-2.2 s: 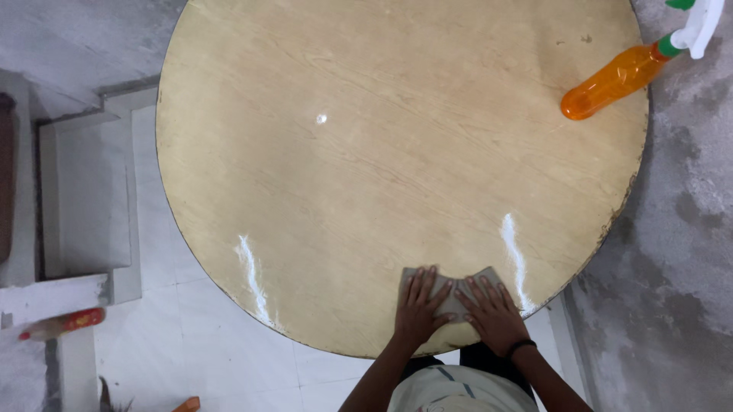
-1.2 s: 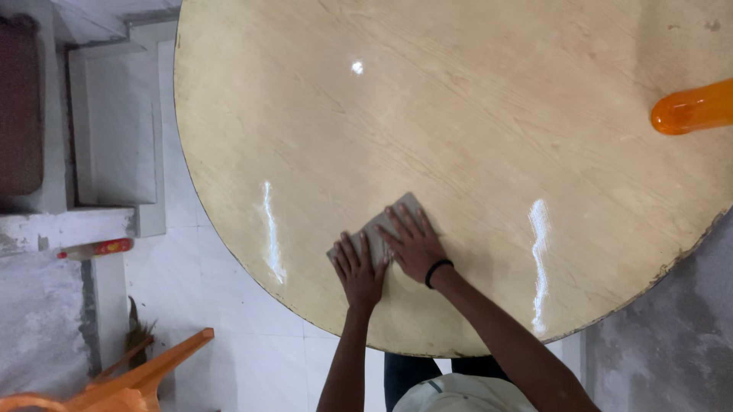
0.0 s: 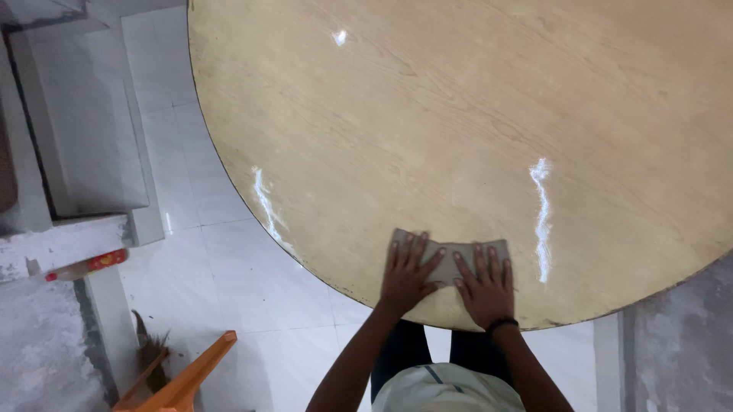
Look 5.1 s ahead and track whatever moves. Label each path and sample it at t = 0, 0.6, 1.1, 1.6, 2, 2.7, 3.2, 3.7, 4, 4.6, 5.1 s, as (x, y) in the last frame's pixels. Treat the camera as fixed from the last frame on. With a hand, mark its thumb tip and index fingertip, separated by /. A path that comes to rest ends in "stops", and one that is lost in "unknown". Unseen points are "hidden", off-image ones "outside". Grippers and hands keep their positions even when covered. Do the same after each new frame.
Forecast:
grey cloth: (449, 262) (441, 150) (322, 198) (288, 217) (291, 203) (322, 212) (313, 204) (299, 176) (191, 95) outside outside
left hand: (444, 287)/(442, 249) (432, 173)/(432, 130) (326, 226)/(310, 187) (299, 241)/(273, 200) (272, 208)/(263, 169) (267, 212)/(276, 198) (275, 220)/(272, 201) (244, 172)/(241, 161) (186, 102)/(191, 88) outside outside
right hand: (458, 282)/(459, 254) (440, 172)/(455, 142) (327, 220)/(326, 189) (295, 240)/(294, 203) (316, 211)/(306, 178) (395, 242)/(397, 226) (363, 209)/(359, 191) (355, 181)/(362, 174) (203, 102)/(213, 88) outside outside

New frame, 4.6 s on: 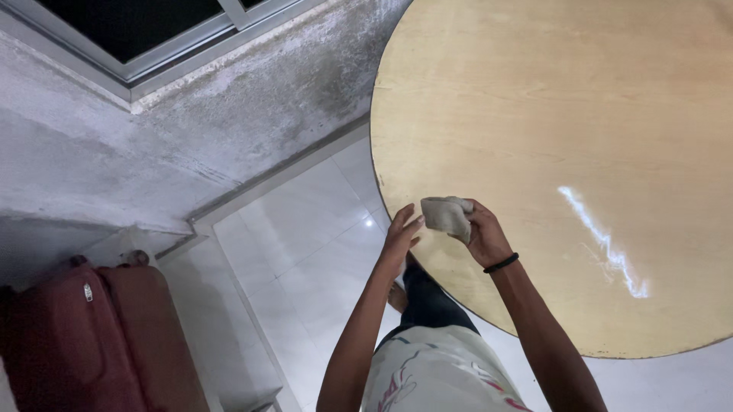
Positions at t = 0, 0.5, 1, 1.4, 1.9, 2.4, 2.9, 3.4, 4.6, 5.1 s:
grey cloth: (447, 216) (382, 201) (384, 122) (403, 100) (430, 63) outside (488, 23) outside outside outside
left hand: (423, 221)/(416, 206) (380, 186)/(379, 175) (380, 143)/(380, 129) (380, 81)/(381, 89) (422, 39)/(426, 28) outside (471, 3)/outside outside outside outside
right hand: (467, 215)/(454, 202) (389, 197)/(386, 193) (394, 123)/(396, 111) (421, 120)/(435, 109) (443, 93)/(436, 106) (531, 29)/(544, 33) (496, 53)/(511, 49) (535, 35)/(539, 33) outside outside

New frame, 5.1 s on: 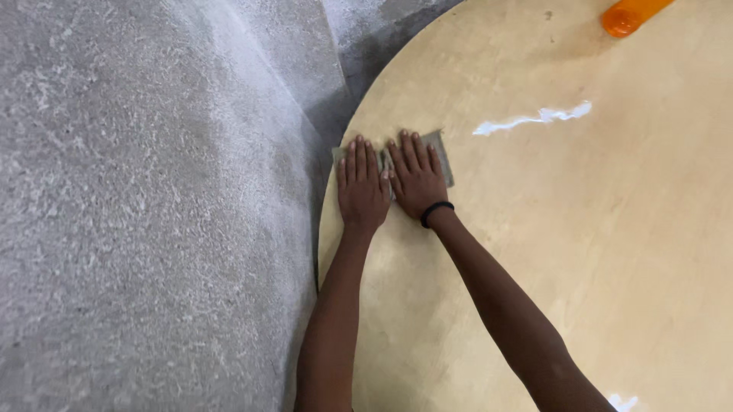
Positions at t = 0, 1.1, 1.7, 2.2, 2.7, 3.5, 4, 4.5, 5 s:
grey cloth: (391, 167) (461, 224) (463, 134) (440, 239) (417, 161) (493, 193) (394, 260) (488, 247) (394, 246)
left hand: (385, 171)/(366, 143) (456, 222)/(456, 192) (450, 134)/(451, 102) (431, 242)/(423, 209) (409, 161)/(386, 125) (489, 200)/(473, 157) (388, 272)/(354, 242) (483, 248)/(466, 205) (388, 254)/(361, 226)
right hand: (390, 174)/(393, 141) (459, 222)/(465, 192) (454, 133)/(464, 102) (437, 243)/(439, 211) (419, 159)/(428, 126) (494, 193)/(510, 163) (388, 268)/(389, 233) (490, 247)/(519, 215) (396, 238)/(409, 203)

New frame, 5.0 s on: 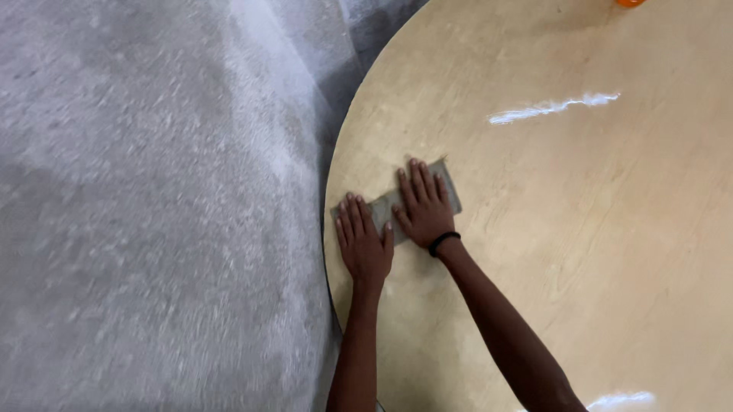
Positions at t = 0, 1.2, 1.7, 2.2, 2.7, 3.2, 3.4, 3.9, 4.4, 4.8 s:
grey cloth: (394, 213) (401, 239) (505, 303) (481, 163) (457, 315) (516, 215) (476, 182) (467, 341) (532, 240) (431, 275)
left hand: (389, 222)/(359, 197) (396, 239)/(378, 210) (508, 309)/(504, 267) (483, 168)/(477, 129) (456, 321)/(447, 284) (516, 215)/(517, 177) (472, 186)/(462, 153) (468, 347)/(459, 315) (533, 245)/(527, 211) (431, 279)/(416, 253)
right hand: (395, 205)/(403, 168) (397, 235)/(402, 200) (507, 300)/(526, 269) (487, 155)/(510, 128) (456, 319)/(460, 286) (522, 208)/(543, 184) (479, 173)/(494, 145) (466, 335)/(464, 304) (532, 231)/(549, 199) (428, 269)/(426, 238)

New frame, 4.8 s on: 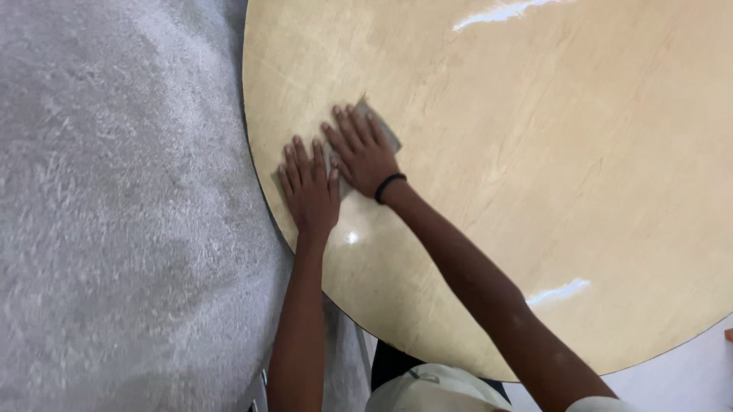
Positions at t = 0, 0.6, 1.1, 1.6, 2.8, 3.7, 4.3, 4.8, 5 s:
grey cloth: (337, 164) (486, 198) (413, 112) (434, 236) (458, 247) (382, 153) (482, 235) (450, 113) (371, 134)
left hand: (337, 168)/(317, 139) (487, 207)/(492, 168) (414, 116)/(393, 76) (437, 243)/(427, 211) (459, 250)/(455, 220) (377, 157)/(354, 127) (485, 245)/(482, 206) (447, 127)/(429, 76) (379, 148)/(337, 112)
right hand: (333, 158)/(327, 121) (486, 195)/(503, 160) (415, 102)/(427, 67) (435, 231)/(431, 198) (458, 243)/(460, 209) (377, 144)/(386, 102) (479, 233)/(486, 198) (450, 103)/(469, 58) (368, 127)/(366, 83)

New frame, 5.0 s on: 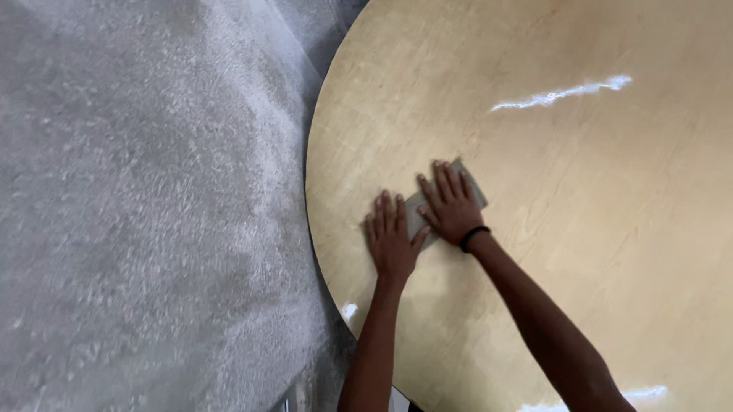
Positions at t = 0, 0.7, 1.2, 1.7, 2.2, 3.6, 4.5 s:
grey cloth: (423, 215) (538, 319) (486, 221) (481, 346) (591, 259) (592, 241) (609, 348)
left hand: (428, 227)/(398, 195) (546, 338)/(532, 286) (489, 233)/(461, 193) (493, 362)/(462, 327) (597, 277)/(590, 226) (591, 256)/(588, 216) (616, 365)/(597, 326)
right hand: (420, 209)/(422, 175) (541, 323)/(540, 290) (486, 213)/(496, 180) (485, 352)/(473, 318) (590, 259)/(602, 228) (589, 242)/(601, 210) (604, 347)/(597, 311)

